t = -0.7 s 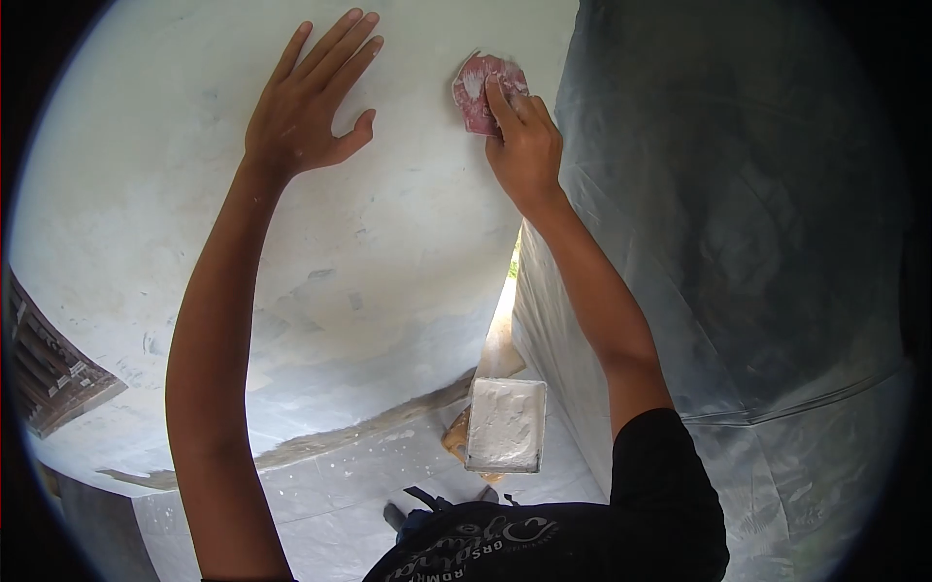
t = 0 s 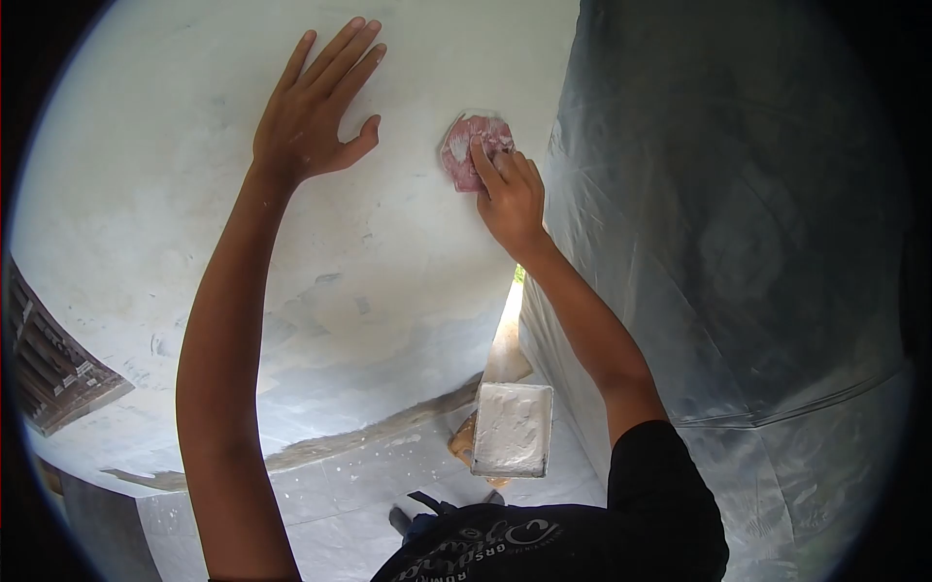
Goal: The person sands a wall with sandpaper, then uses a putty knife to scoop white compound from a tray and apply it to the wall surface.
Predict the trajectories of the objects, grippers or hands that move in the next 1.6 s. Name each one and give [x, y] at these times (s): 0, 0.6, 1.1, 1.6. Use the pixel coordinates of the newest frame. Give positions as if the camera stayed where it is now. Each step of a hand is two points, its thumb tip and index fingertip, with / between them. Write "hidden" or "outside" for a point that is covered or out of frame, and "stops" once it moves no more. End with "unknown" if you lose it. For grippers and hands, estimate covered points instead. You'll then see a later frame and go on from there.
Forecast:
reddish sandpaper piece: [476, 150] [466, 181] [468, 150] [464, 127]
left hand: [357, 109]/[388, 44] [362, 110]/[388, 49] [371, 108]/[407, 54] [374, 107]/[405, 54]
right hand: [491, 180]/[473, 141] [480, 205]/[462, 169] [481, 178]/[461, 143] [479, 164]/[460, 123]

